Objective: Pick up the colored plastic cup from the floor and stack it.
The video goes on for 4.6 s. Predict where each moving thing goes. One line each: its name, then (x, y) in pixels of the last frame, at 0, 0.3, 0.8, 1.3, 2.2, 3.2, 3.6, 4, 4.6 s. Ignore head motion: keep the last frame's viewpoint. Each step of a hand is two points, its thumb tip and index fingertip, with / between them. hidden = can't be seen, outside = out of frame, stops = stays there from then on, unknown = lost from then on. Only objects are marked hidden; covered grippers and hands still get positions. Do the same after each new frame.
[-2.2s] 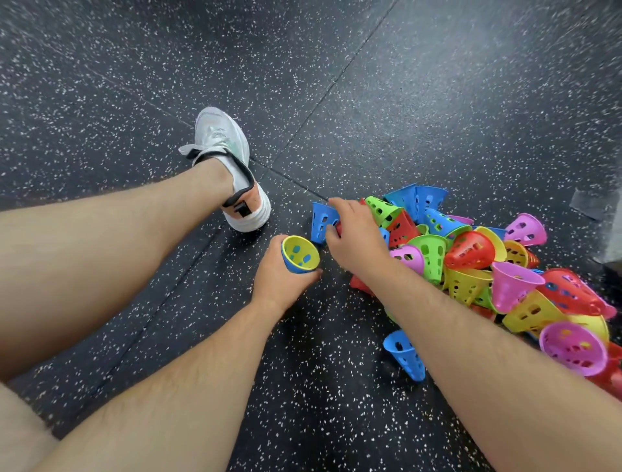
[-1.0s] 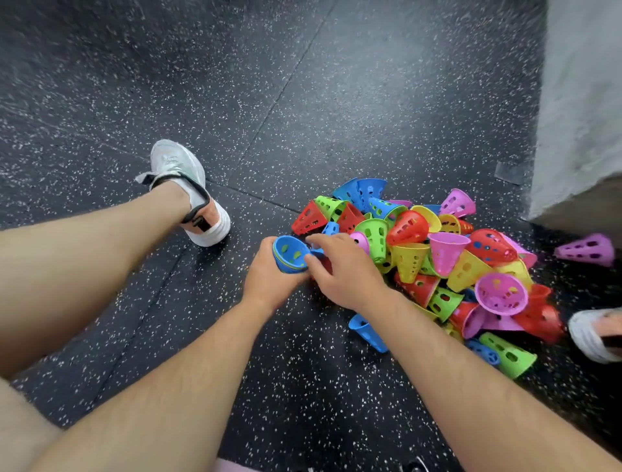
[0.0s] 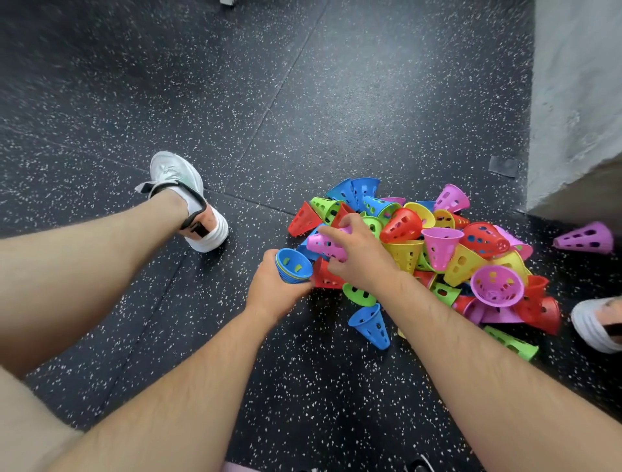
stack of colored cups: (294, 267) (294, 268) (316, 284) (328, 307) (335, 309) (330, 307) (320, 303) (312, 292) (287, 298)
pink plastic cup: (328, 243) (314, 257) (320, 278) (330, 301) (333, 307) hidden hidden hidden hidden
blue plastic cup: (370, 326) (370, 326) (370, 326) (366, 324) (343, 295) (330, 301) (320, 296) hidden hidden
green plastic cup: (359, 294) (359, 294) (359, 294) (359, 294) (359, 294) (375, 276) (351, 282) (317, 283) (290, 290)
red plastic cup: (326, 275) (326, 275) (326, 275) (326, 275) (326, 275) (326, 275) (326, 275) (326, 275) (319, 298)
left hand: (316, 282)/(290, 261) (319, 282)/(296, 271) (333, 306)/(316, 274) (339, 335)/(325, 297) (351, 340)/(336, 315) (346, 336)/(326, 300) (336, 329)/(315, 297) (334, 319)/(314, 297) (306, 320)/(280, 296)
right hand: (334, 260)/(322, 230) (317, 275)/(322, 243) (316, 275)/(319, 260) (377, 329)/(367, 310) (363, 305)/(361, 300) (365, 291)/(389, 272) (345, 283)/(367, 262) (313, 293)/(322, 282) (327, 308)/(316, 292)

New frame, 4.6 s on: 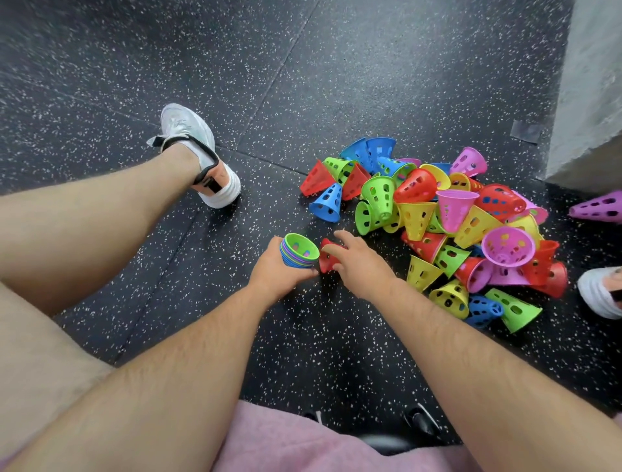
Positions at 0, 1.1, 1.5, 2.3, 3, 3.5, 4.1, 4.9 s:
stack of colored cups: (298, 252) (309, 229) (305, 227) (303, 218) (301, 207) (304, 207) (306, 202) (310, 202)
red plastic cup: (328, 256) (308, 219) (304, 216) (298, 203) hidden hidden hidden hidden
blue plastic cup: (328, 202) (328, 202) (325, 205) (318, 201) (305, 205) (309, 204) hidden hidden
red plastic cup: (317, 179) (317, 179) (317, 179) (317, 179) (317, 179) (319, 168) (309, 194) (315, 198)
green plastic cup: (339, 168) (339, 168) (339, 168) (339, 168) (339, 168) (339, 168) (339, 168) (317, 152)
left hand: (316, 274)/(292, 251) (331, 246)/(309, 229) (326, 246)/(300, 227) (323, 235)/(300, 214) (317, 226)/(295, 204) (318, 227)/(297, 205) (325, 219)/(302, 201) (324, 222)/(302, 199)
right hand: (337, 264)/(327, 248) (330, 229)/(324, 220) (333, 223)/(331, 205) (334, 207)/(329, 204) (324, 171)/(334, 166) (337, 167)/(335, 167) (323, 194)/(320, 188) (335, 159)/(333, 161)

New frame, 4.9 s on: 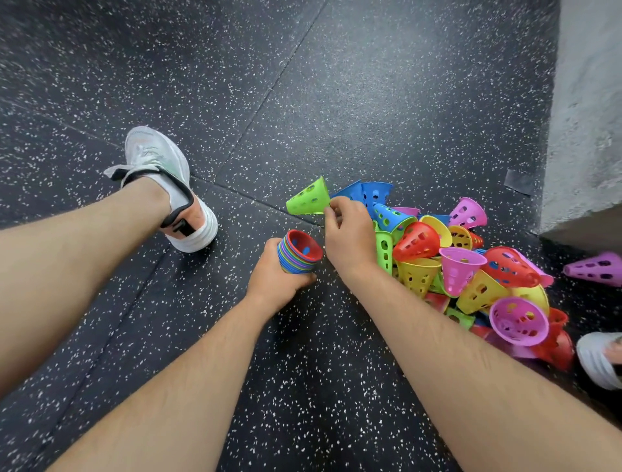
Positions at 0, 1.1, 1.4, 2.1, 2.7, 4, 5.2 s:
stack of colored cups: (298, 253) (302, 252) (302, 253) (324, 226) (319, 223) (328, 226) (348, 267)
green plastic cup: (309, 198) (309, 245) (309, 246) hidden hidden hidden hidden
red plastic cup: hidden (343, 229) (329, 221) (330, 218) (324, 214) hidden hidden
blue plastic cup: (351, 193) (351, 193) (351, 193) (351, 193) (344, 218) (336, 220) hidden
blue plastic cup: (376, 194) (376, 194) (376, 194) (376, 194) (376, 194) (358, 200) (357, 261)
left hand: (315, 278)/(290, 248) (312, 278)/(293, 250) (314, 278)/(293, 250) (343, 245)/(320, 219) (335, 244)/(311, 218) (340, 249)/(320, 221) (360, 293)/(339, 265)
right hand: (330, 209)/(328, 211) (358, 227)/(358, 221) (341, 222)/(340, 222) (348, 222)/(345, 202) (345, 210)/(330, 202) (365, 196)/(360, 172) (375, 285)/(365, 267)

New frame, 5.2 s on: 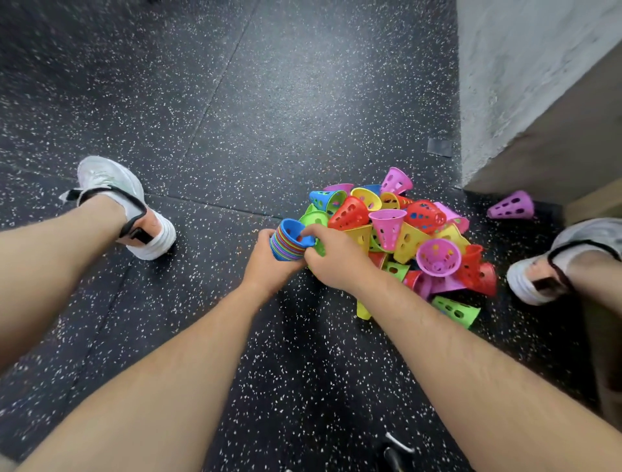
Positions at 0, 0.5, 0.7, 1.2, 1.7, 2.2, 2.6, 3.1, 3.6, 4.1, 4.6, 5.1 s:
stack of colored cups: (291, 241) (287, 251) (287, 250) (290, 253) (302, 258) (329, 293) (332, 299) (339, 304) (367, 310) (374, 318) (362, 312) (380, 313)
green plastic cup: (315, 222) (308, 225) (307, 224) (311, 220) (309, 249) (335, 287) (337, 293) (344, 298) hidden hidden hidden hidden
yellow plastic cup: (363, 310) (363, 310) (363, 310) (363, 310) (363, 310) (363, 310) (364, 306) (383, 277) (370, 302) (377, 309) (365, 302) hidden
yellow plastic cup: (392, 315) (392, 315) (392, 315) (392, 315) (392, 315) (392, 315) (392, 315) (392, 315) (402, 317) (401, 315) (406, 299) (381, 303)
left hand: (305, 262)/(283, 241) (303, 270)/(279, 250) (302, 272)/(278, 251) (302, 277)/(279, 256) (322, 280)/(296, 256) (341, 322)/(317, 291) (342, 327)/(319, 296) (347, 333)/(327, 302) (373, 342)/(356, 306) (380, 349)/(365, 314) (369, 343)/(351, 308) (382, 344)/(371, 310)
right hand: (310, 249)/(301, 236) (306, 226)/(307, 200) (306, 228)/(310, 204) (320, 222)/(323, 221) (320, 260)/(322, 253) (377, 291)/(377, 275) (375, 293)/(374, 287) (403, 284)/(400, 282) (415, 319)/(412, 305) (410, 322)/(412, 309) (431, 299)/(428, 293) (430, 314)/(427, 299)

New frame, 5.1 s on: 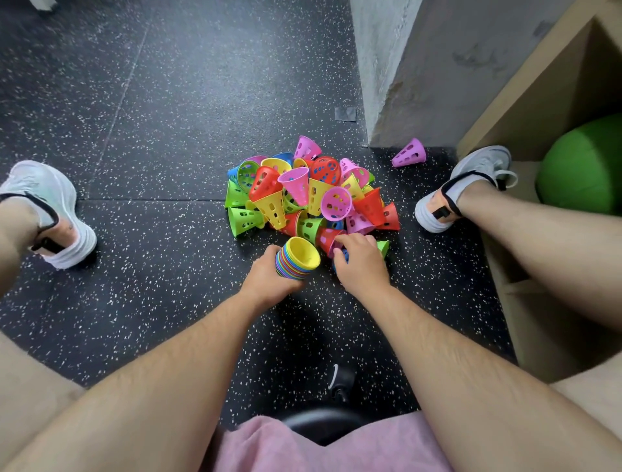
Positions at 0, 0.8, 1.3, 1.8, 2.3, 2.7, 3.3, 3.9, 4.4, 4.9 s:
stack of colored cups: (296, 259) (305, 267) (307, 267) (319, 263) (327, 263) (319, 263) (307, 252) (308, 248) (299, 244) (299, 255)
yellow plastic cup: (302, 253) (310, 261) (313, 261) hidden hidden hidden hidden hidden hidden hidden
blue plastic cup: (344, 255) (342, 280) (338, 233) (327, 256) (335, 258) (327, 257) hidden hidden hidden hidden
green plastic cup: (382, 248) (382, 248) (376, 250) (369, 251) (362, 250) (338, 241) (313, 244) (313, 240) hidden hidden
pink plastic cup: (336, 204) (336, 204) (336, 204) (336, 204) (336, 204) (336, 204) (337, 204) (344, 194) (304, 234) (306, 246)
left hand: (302, 284)/(289, 259) (310, 291)/(296, 265) (312, 292)/(298, 266) (323, 288)/(310, 262) (334, 288)/(319, 262) (324, 289)/(310, 263) (319, 277)/(297, 257) (321, 273)/(298, 253) (318, 268)/(292, 251) (310, 280)/(289, 260)
right hand: (338, 249)/(337, 239) (335, 276)/(342, 262) (356, 233)/(352, 235) (360, 238)/(361, 242) (381, 247)/(380, 252) (360, 239)/(356, 237) (350, 233)/(341, 213) (358, 201)/(358, 200) (323, 237)/(319, 238) (336, 234)/(340, 241)

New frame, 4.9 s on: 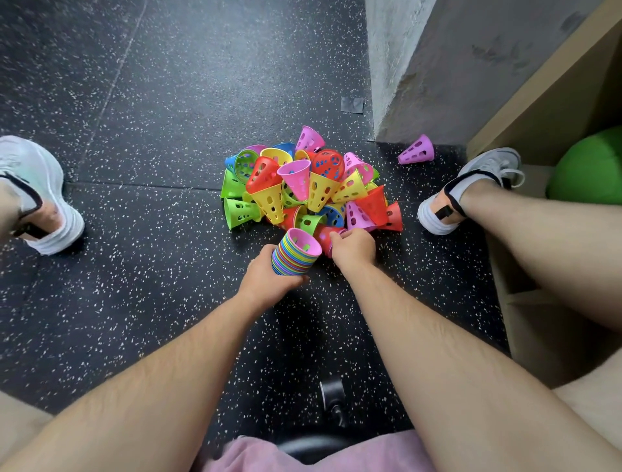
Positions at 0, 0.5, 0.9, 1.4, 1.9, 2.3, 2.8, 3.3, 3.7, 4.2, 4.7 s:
stack of colored cups: (295, 253) (295, 255) (289, 252) (271, 246) (270, 245) (265, 245) (242, 231) (244, 230) (244, 233) (245, 232) (251, 236)
red cup with pink cup nested inside: (329, 239) (334, 237) (301, 238) (271, 233) (268, 231) (260, 232) hidden hidden hidden hidden hidden
green plastic cup: (310, 223) (310, 223) (308, 225) (305, 228) (310, 222) (280, 221) (244, 216) (245, 215) (246, 219) hidden hidden
yellow plastic cup: (269, 203) (269, 203) (269, 203) (269, 203) (269, 203) (269, 203) (268, 202) (266, 196) (265, 198) (260, 218) (266, 222)
left hand: (305, 279)/(285, 258) (302, 281)/(283, 260) (300, 280)/(279, 258) (282, 272)/(260, 253) (282, 271)/(260, 250) (280, 270)/(257, 252) (258, 253)/(234, 238) (256, 254)/(232, 238) (257, 256)/(235, 238) (257, 256)/(235, 238) (259, 260)/(240, 243)
right hand: (336, 232)/(339, 240) (351, 238)/(350, 243) (324, 236)/(323, 232) (314, 226)/(320, 223) (331, 229)/(329, 232) (304, 222)/(303, 219) (273, 207)/(268, 194) (271, 198)/(271, 194) (280, 198)/(276, 196) (278, 223)/(293, 227) (298, 228)/(304, 233)

